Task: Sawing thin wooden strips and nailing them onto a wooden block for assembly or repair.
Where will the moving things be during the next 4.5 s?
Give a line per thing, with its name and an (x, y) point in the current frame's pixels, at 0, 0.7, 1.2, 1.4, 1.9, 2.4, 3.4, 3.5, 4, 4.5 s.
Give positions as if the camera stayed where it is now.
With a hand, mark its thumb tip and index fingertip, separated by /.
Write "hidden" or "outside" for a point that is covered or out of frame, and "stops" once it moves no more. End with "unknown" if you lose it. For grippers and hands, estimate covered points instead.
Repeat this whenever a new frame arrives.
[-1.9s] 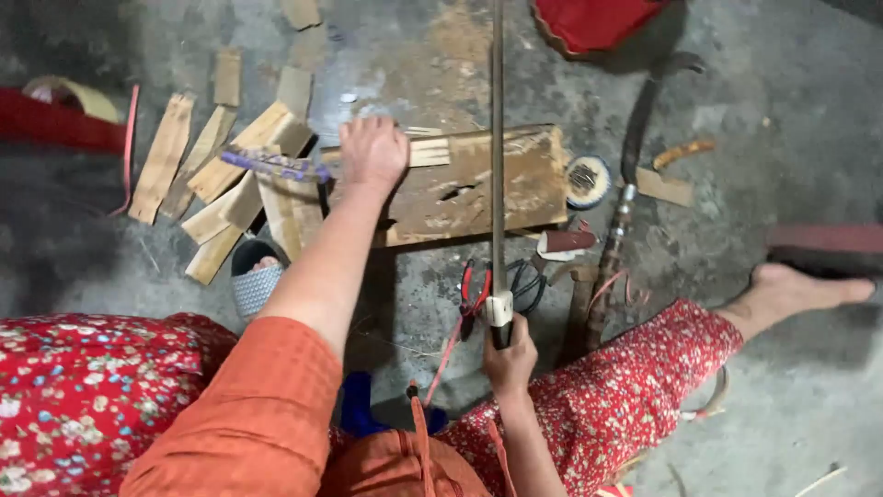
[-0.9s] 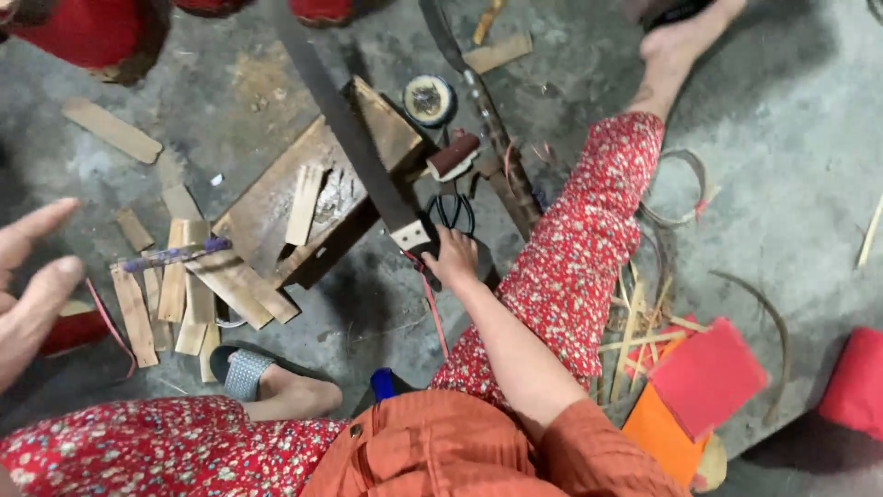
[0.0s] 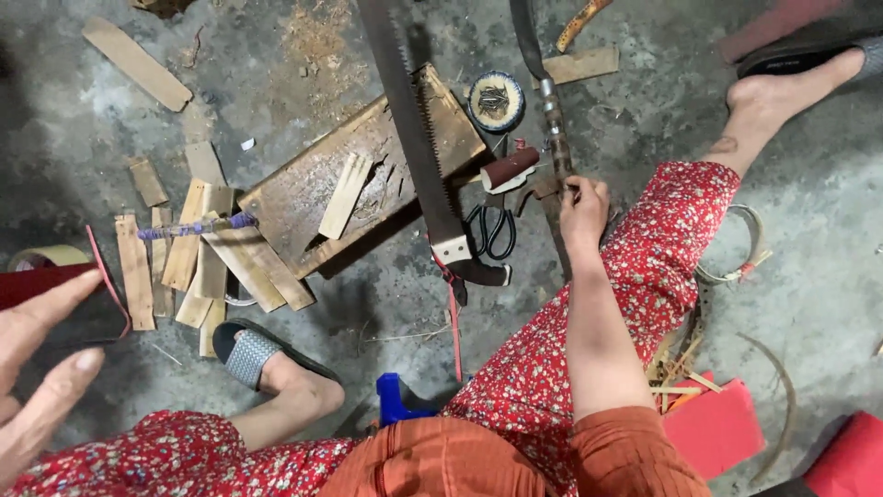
short brown wooden slat: (581, 65) (581, 65) (581, 65) (581, 65) (581, 65) (581, 65) (581, 65) (581, 65) (578, 64) (641, 83)
left hand: (91, 354)/(90, 273) (208, 445)/(194, 348) (182, 449)/(204, 383) (177, 448)/(194, 376) (205, 465)/(207, 387) (174, 484)/(175, 390) (381, 267)/(389, 248) (442, 256)/(451, 239) (501, 315)/(509, 302) (484, 277)/(495, 273)
right hand: (570, 192)/(569, 181) (515, 121)/(517, 109) (506, 98)/(510, 101) (516, 100)/(519, 90) (503, 103)/(515, 104) (521, 88)/(515, 80) (484, 264)/(482, 259) (502, 248)/(504, 246) (590, 89)/(596, 87) (630, 112)/(638, 117)

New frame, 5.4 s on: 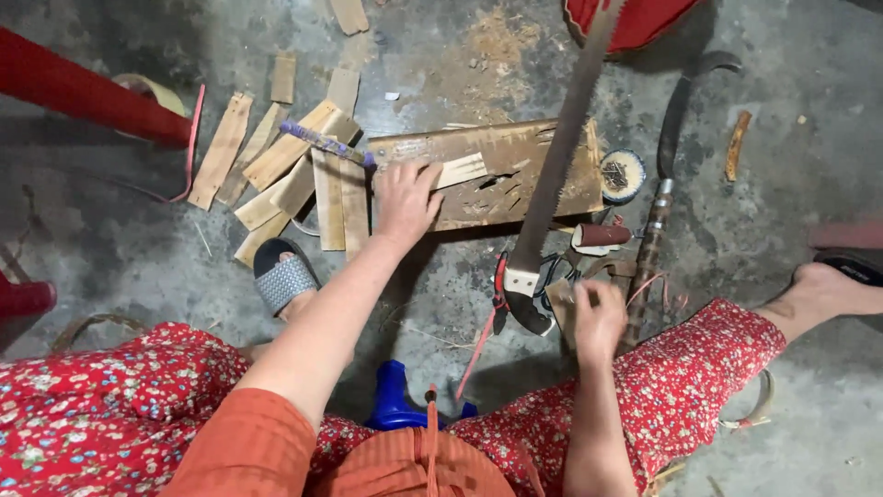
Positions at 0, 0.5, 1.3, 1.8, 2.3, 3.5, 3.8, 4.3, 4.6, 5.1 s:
pale slotted wooden strip: (447, 174) (447, 171) (447, 171) (447, 171) (447, 171) (458, 168) (450, 168) (447, 163) (452, 155) (450, 157)
claw hammer with wooden handle: (617, 283) (617, 283) (617, 283) (617, 283) (617, 283) (617, 283) (617, 283) (617, 283) (617, 283) (615, 323)
left hand: (440, 196)/(439, 166) (503, 200)/(509, 184) (536, 250)/(542, 248) (509, 216)/(517, 205) (575, 297)/(584, 283) (461, 176)/(457, 172) (441, 173)/(437, 176) (437, 170)/(432, 169) (435, 159)/(432, 157) (436, 160)/(430, 159)
right hand: (579, 290)/(581, 289) (506, 195)/(510, 183) (555, 276)/(555, 277) outside (602, 283)/(626, 260) (614, 291)/(645, 272) (610, 299)/(646, 278) (466, 216)/(442, 227) (465, 220)/(462, 226) (592, 319)/(623, 306)

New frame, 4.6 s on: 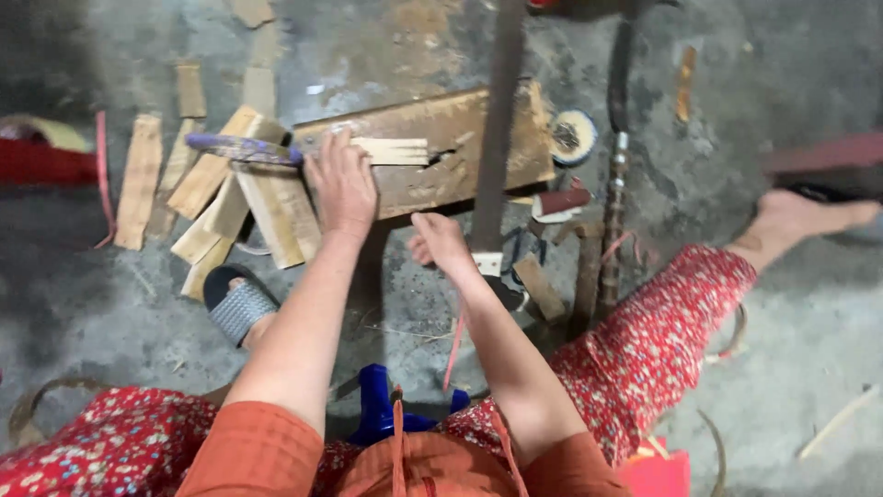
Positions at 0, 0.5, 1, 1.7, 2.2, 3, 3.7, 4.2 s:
claw hammer with wooden handle: (586, 283) (587, 287) (586, 285) (581, 295) (505, 279) (484, 249) (466, 236) (443, 231)
left hand: (366, 159)/(362, 156) (366, 160)/(360, 160) (365, 161)/(359, 163) (364, 173)/(358, 172) (408, 137)/(403, 136) (409, 131)/(413, 128) (409, 139)/(407, 135) (415, 149)/(412, 145)
right hand: (413, 215)/(414, 220) (563, 286)/(591, 268) (574, 278)/(597, 273) (609, 247)/(620, 238) (491, 269)/(495, 257) (472, 226)/(483, 207) (450, 210)/(463, 189) (426, 207)/(444, 179)

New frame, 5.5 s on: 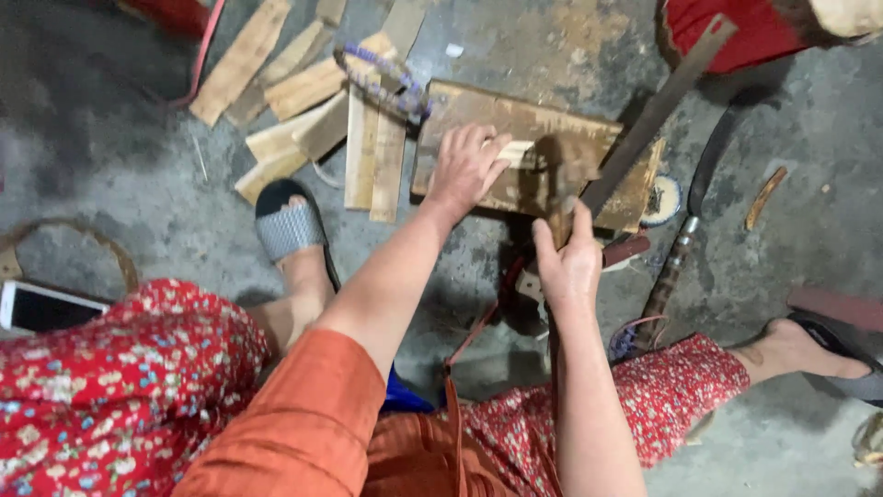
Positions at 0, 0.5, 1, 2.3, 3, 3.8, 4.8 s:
pale slotted wooden strip: (497, 152) (497, 151) (495, 156) (503, 161) (499, 179) (503, 179) (510, 149)
claw hammer with wooden handle: (560, 251) (555, 254) (563, 289) (551, 281) (531, 293) (549, 284) (541, 285)
left hand: (508, 163)/(508, 139) (508, 164)/(509, 139) (513, 170)/(511, 143) (506, 170)/(499, 162) (503, 189)/(496, 192) (500, 194)/(499, 183) (502, 158)/(511, 151)
right hand: (540, 222)/(569, 200) (531, 221)/(561, 197) (549, 251)/(567, 238) (554, 236)/(557, 229) (511, 254)/(537, 227) (550, 234)/(567, 217) (542, 240)/(552, 227)

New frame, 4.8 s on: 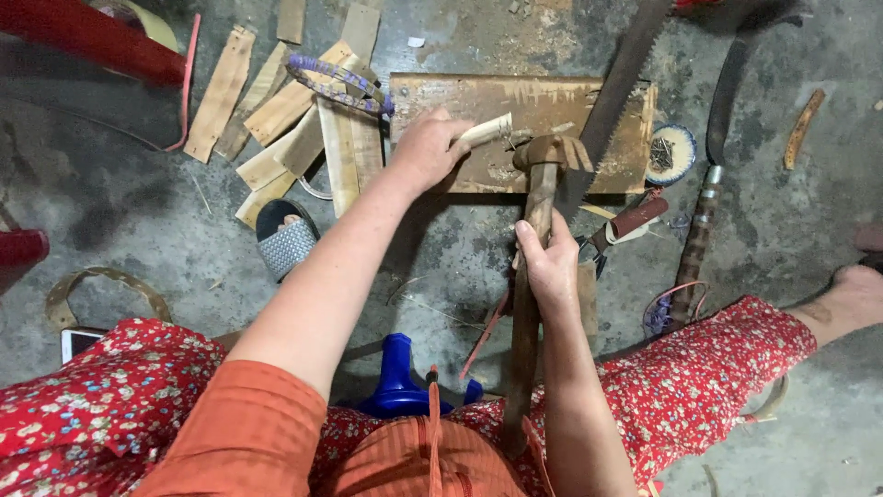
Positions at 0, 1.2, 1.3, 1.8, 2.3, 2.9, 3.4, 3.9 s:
pale slotted wooden strip: (473, 137) (460, 129) (463, 128) (459, 130) (450, 130) stops
claw hammer with wooden handle: (531, 271) (528, 234) (525, 234) (528, 236) (537, 260) (532, 259) (522, 238) (519, 237)
left hand: (469, 148)/(477, 139) (494, 126)/(488, 126) (496, 125)/(487, 120) (483, 129)/(482, 126) (513, 150)/(507, 158) (501, 108)/(511, 103) (506, 122)/(504, 124) (511, 132)/(507, 116)
right hand: (524, 224)/(535, 209) (516, 186)/(542, 164) (508, 190)/(539, 166) (510, 187)/(533, 168) (530, 215)/(553, 196) (526, 213)/(542, 199) (509, 192)/(533, 172) (504, 198)/(533, 170)

